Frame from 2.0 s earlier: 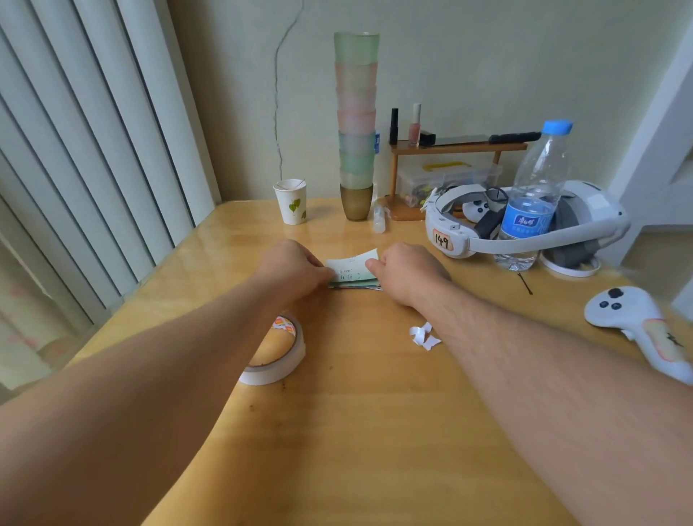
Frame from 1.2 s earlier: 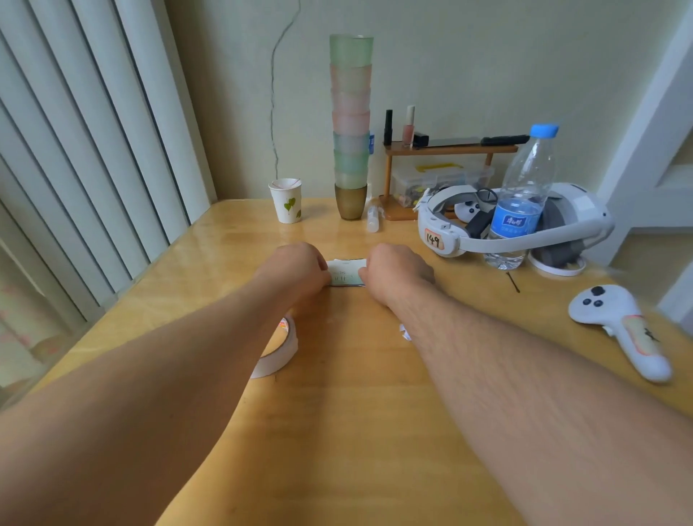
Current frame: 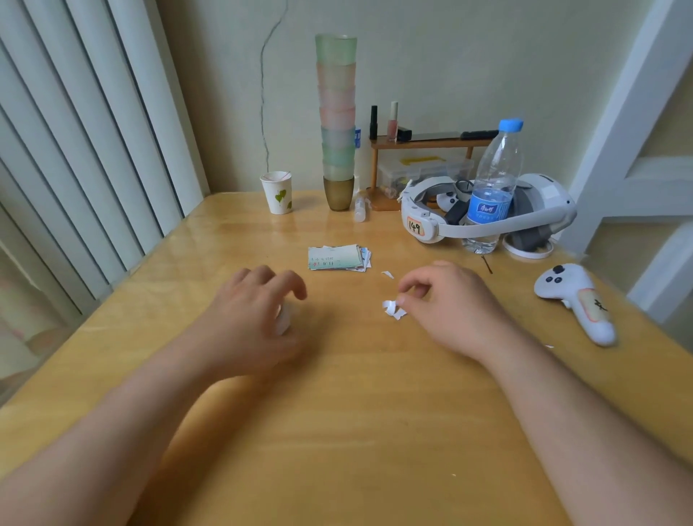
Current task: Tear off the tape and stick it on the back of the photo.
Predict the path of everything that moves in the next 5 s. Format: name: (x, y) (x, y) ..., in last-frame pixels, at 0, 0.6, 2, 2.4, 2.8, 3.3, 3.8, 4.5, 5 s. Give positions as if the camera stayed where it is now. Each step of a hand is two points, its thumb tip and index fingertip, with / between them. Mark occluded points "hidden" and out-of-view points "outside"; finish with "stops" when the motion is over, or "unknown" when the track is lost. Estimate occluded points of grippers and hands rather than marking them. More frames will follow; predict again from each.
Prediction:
roll of double-sided tape: (281, 318) (331, 306) (324, 324) (319, 317) (306, 298) (303, 353) (305, 348) (308, 341) (308, 341)
small white piece of tape: hidden hidden hidden hidden (353, 281) (352, 273) (334, 263) (323, 264) (350, 280)
left hand: (299, 335)/(303, 301) (345, 329)/(330, 279) (338, 300)/(334, 306) (326, 280)/(324, 292) (308, 293)/(310, 296) (335, 312)/(342, 300) (334, 281)/(349, 280) (322, 269)/(329, 276) (308, 262)/(366, 285)
right hand: (398, 295)/(396, 292) (354, 299)/(342, 280) (349, 297)/(344, 299) (349, 296)/(347, 300) (354, 290)/(354, 284) (376, 270)/(348, 274) (367, 273)/(328, 262) (371, 278)/(361, 251) (357, 270)/(344, 279)

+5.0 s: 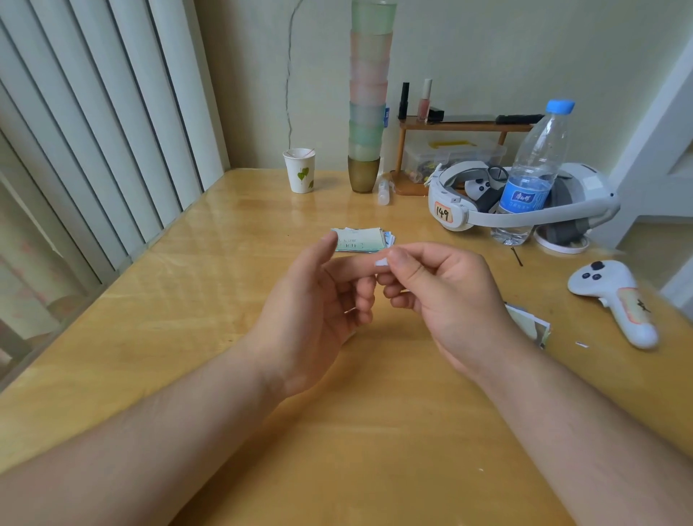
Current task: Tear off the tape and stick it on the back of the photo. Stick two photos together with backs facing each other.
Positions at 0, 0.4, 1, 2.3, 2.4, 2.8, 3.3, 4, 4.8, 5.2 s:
small white piece of tape: (382, 261) (399, 259) (399, 249) (400, 251) (400, 251) (401, 248) (420, 275) hidden hidden hidden
beige photo with white border: (527, 324) (527, 324) (527, 324) (527, 324) (527, 324) (527, 324) (527, 324) (527, 324) (522, 343) (506, 337)
left hand: (339, 240)/(400, 268) (338, 232)/(408, 267) (353, 242)/(420, 254) (339, 232)/(415, 258) (336, 230)/(412, 259) (327, 227)/(402, 256) (326, 229)/(394, 256) (343, 238)/(409, 265) (364, 257)/(424, 286) (370, 259)/(422, 284)
right hand: (390, 252)/(376, 260) (380, 267)/(385, 249) (402, 261)/(402, 259) (405, 257)/(405, 261) (406, 256)/(405, 259) (412, 254)/(411, 256) (426, 280)/(427, 284) (482, 269)/(449, 276) (478, 318)/(484, 289) (490, 300)/(484, 293)

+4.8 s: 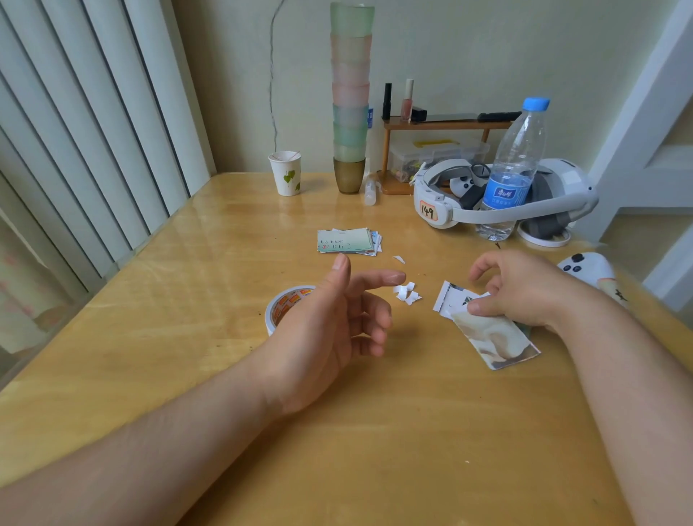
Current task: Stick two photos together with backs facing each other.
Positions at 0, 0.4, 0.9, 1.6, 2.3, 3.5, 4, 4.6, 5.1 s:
beige photo with white border: (495, 336) (479, 331) (478, 295) (380, 276) (384, 279) (379, 278) (386, 281) (386, 278) (384, 290)
left hand: (346, 257)/(407, 284) (351, 260)/(405, 282) (389, 300)/(405, 276) (369, 283)/(307, 203) (339, 270)/(370, 239) (357, 281)/(361, 229) (347, 290)/(375, 258) (367, 310)/(376, 261) (375, 310)/(377, 266)
right hand: (464, 314)/(468, 285) (474, 296)/(469, 289) (490, 255)/(463, 227) (411, 255)/(392, 256) (385, 271)/(371, 270) (392, 250)/(376, 257) (397, 255)/(376, 257) (394, 262)/(373, 261) (393, 281)/(367, 270)

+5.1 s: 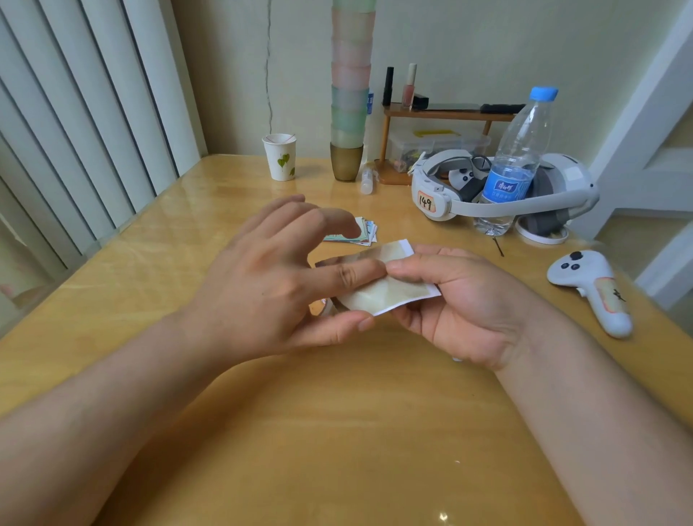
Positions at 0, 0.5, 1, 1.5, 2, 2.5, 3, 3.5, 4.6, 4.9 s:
beige photo with white border: (382, 279) (393, 262) (399, 252) (383, 247) (370, 256) (377, 260) (379, 262) (372, 251) (350, 240) (363, 218)
photo with plain white back: (461, 351) (461, 351) (461, 351) (461, 351) (461, 351) (461, 351) (461, 351) (464, 326) (423, 225) (377, 252)
left hand: (369, 301)/(373, 255) (370, 305)/(381, 234) (390, 328)/(376, 217) (396, 312)/(353, 198) (355, 255)/(326, 202) (350, 262)/(360, 271) (343, 250)/(363, 267) (337, 250)/(356, 245) (328, 246)/(330, 249) (336, 246)/(341, 244)
right hand: (389, 271)/(362, 259) (403, 247)/(374, 233) (406, 238)/(377, 217) (385, 238)/(356, 220) (384, 252)/(369, 231) (407, 240)/(407, 249) (439, 230)/(427, 247) (451, 330)/(436, 296) (445, 226)/(425, 216) (405, 260)/(407, 244)

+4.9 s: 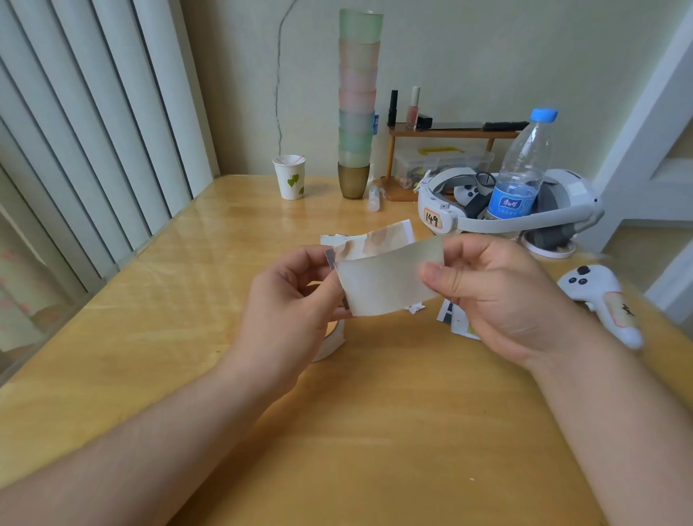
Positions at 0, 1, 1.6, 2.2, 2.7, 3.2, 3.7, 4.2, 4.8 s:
photo with plain white back: (390, 278) (387, 274) (390, 273) (383, 272) (375, 273) (378, 278) (386, 293) (380, 292) (377, 296)
left hand: (348, 267)/(353, 265) (333, 270)/(365, 251) (327, 284)/(366, 261) (340, 274)/(356, 260) (333, 270)/(348, 258) (340, 276)/(355, 280) (347, 285)/(359, 247) (365, 277)/(377, 287) (367, 277)/(384, 291)
right hand: (415, 281)/(415, 264) (407, 264)/(409, 260) (409, 263)/(415, 260) (402, 263)/(412, 263) (395, 264)/(415, 265) (394, 269)/(417, 253) (377, 298)/(382, 268) (377, 291)/(377, 270) (377, 282)/(365, 286)

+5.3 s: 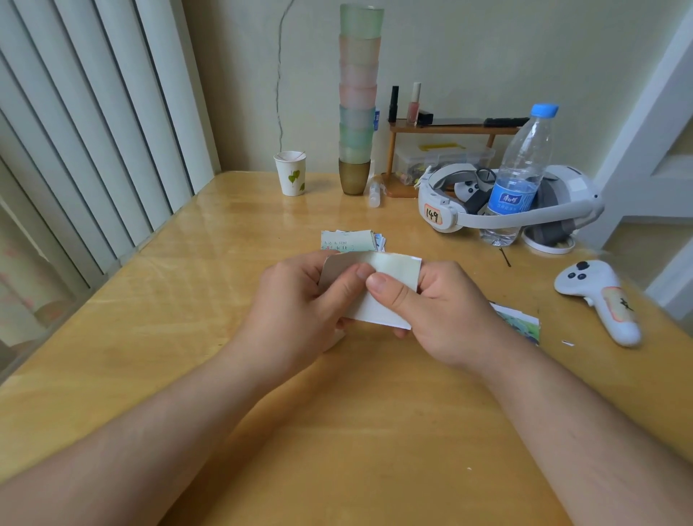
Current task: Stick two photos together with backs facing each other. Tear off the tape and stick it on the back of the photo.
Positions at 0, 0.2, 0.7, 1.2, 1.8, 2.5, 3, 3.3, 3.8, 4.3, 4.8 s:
roll of double-sided tape: (337, 336) (337, 336) (337, 336) (337, 336) (337, 336) (337, 336) (337, 336) (337, 336) (328, 300) (332, 298) (328, 293)
photo with plain white back: (370, 289) (371, 281) (371, 272) (375, 261) (353, 216) (348, 239) stops
left hand: (362, 268)/(359, 294) (363, 259)/(370, 299) (347, 260)/(340, 289) (343, 259)/(344, 266) (326, 213)/(321, 216) (324, 238)/(325, 242) (329, 228)/(328, 235) (331, 299)/(331, 301) (342, 317)/(335, 313) (345, 313)/(337, 307) (342, 296)/(346, 287)
right hand: (370, 277)/(359, 297) (385, 265)/(382, 301) (390, 258)/(408, 293) (404, 255)/(423, 291) (377, 211)/(399, 231) (368, 236)/(383, 249) (389, 227)/(404, 245) (378, 275)/(382, 290) (376, 309)/(348, 293) (355, 303)/(357, 302) (358, 296)/(360, 298)

